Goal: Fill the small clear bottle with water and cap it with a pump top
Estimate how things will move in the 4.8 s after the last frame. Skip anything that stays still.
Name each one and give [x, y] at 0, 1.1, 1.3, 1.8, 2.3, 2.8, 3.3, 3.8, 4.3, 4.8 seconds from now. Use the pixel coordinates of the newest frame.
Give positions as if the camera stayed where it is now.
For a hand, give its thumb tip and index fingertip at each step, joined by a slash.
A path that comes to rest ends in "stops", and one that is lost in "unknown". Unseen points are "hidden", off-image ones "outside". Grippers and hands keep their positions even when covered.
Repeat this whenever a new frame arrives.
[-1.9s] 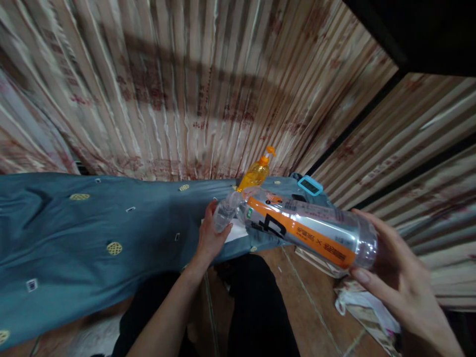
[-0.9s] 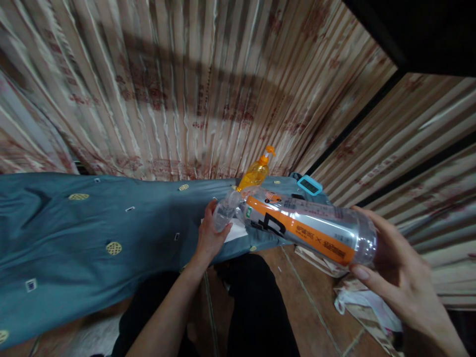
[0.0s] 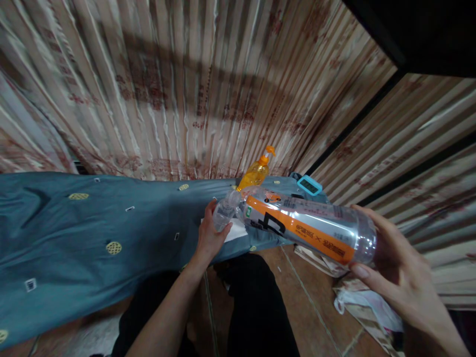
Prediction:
right hand: [345, 255]/[356, 210] [344, 253]/[355, 208] [344, 253]/[355, 208] [344, 251]/[353, 205] [343, 252]/[355, 204] [344, 250]/[356, 202] [343, 251]/[356, 201] [343, 250]/[358, 200] stops

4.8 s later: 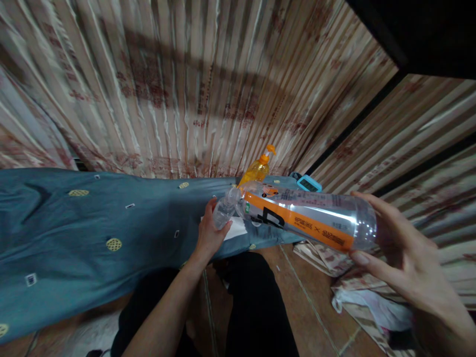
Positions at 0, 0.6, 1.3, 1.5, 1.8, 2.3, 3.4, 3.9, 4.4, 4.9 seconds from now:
right hand: [344, 244]/[356, 195] [345, 240]/[356, 193] [344, 243]/[354, 193] [345, 243]/[355, 192] [345, 241]/[355, 191] [346, 240]/[355, 187] [344, 241]/[354, 188] [343, 237]/[350, 187] stops

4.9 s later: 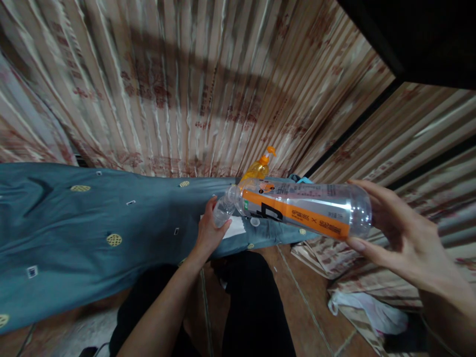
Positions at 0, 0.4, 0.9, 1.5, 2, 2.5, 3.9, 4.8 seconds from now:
large clear bottle with orange label: [306, 205] [306, 205] [305, 204] [305, 203] [305, 203] [295, 221] [212, 230] [156, 197]
small clear bottle with pink label: [224, 208] [224, 208] [224, 208] [224, 207] [223, 207] [223, 209] hidden [218, 217]
left hand: [228, 220]/[216, 199] [228, 220]/[217, 198] [228, 220]/[216, 198] [228, 220]/[216, 198] [228, 219]/[217, 198] [228, 220]/[216, 198] [166, 232]/[165, 214] [175, 210]/[137, 194]
right hand: [339, 235]/[347, 185] [341, 236]/[348, 185] [341, 234]/[349, 181] [340, 235]/[348, 180] [340, 234]/[346, 181] [330, 248]/[331, 217] [243, 250]/[216, 252] [255, 224]/[261, 212]

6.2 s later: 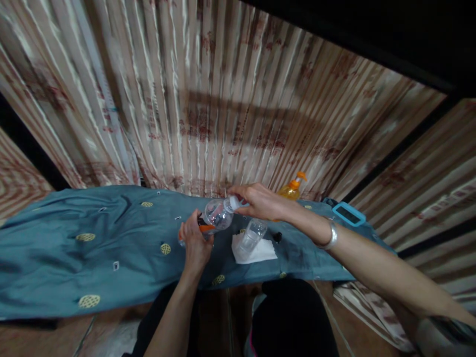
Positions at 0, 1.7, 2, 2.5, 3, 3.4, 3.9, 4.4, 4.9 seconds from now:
large clear bottle with orange label: [208, 220] [198, 217] [197, 218] [201, 218] stops
white bottle cap: [235, 202] [201, 194] [197, 193] [202, 193] stops
black dispenser cap: [277, 237] [277, 237] [277, 237] [280, 231] [264, 214] stops
left hand: [210, 230]/[198, 210] [210, 229]/[176, 208] [208, 230]/[173, 210] [260, 248]/[239, 220] [255, 241]/[242, 218] stops
right hand: [237, 211]/[228, 200] [264, 186]/[263, 180] [280, 234]/[286, 224] [274, 229]/[275, 229] [267, 219]/[257, 215] [257, 218]/[264, 217] [258, 220]/[258, 213] [262, 220]/[263, 217] [259, 223]/[256, 214]

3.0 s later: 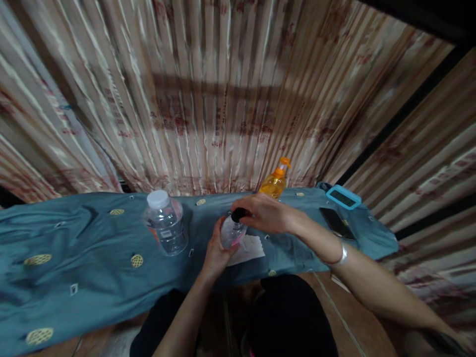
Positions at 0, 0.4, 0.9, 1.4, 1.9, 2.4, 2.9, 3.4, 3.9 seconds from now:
right hand: [243, 220]/[231, 216] [231, 220]/[242, 216] [232, 222]/[234, 212] [237, 222]/[240, 217] [233, 226]/[231, 215] [233, 221]/[242, 217] [233, 225]/[238, 217] [254, 221]/[252, 219] [248, 243]/[257, 250]

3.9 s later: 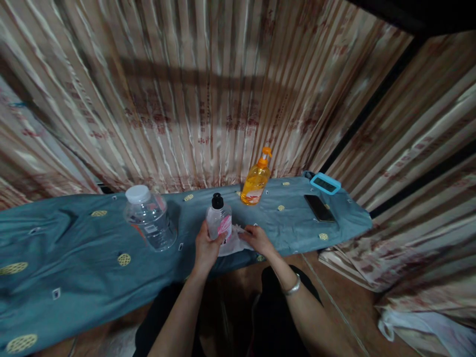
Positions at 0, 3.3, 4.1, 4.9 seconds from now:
small clear bottle with pink label: [219, 220] [210, 219] [230, 213] [257, 200]
black dispenser cap: [217, 200] [205, 193] [231, 192] [265, 181]
white paper tissue: [234, 241] [222, 243] [229, 254] [231, 237]
left hand: [225, 231]/[216, 218] [217, 228]/[190, 207] [232, 223]/[208, 203] [243, 236]/[233, 214]
right hand: [236, 233]/[245, 238] [223, 221]/[212, 232] [223, 232]/[232, 210] [247, 210]/[260, 203]

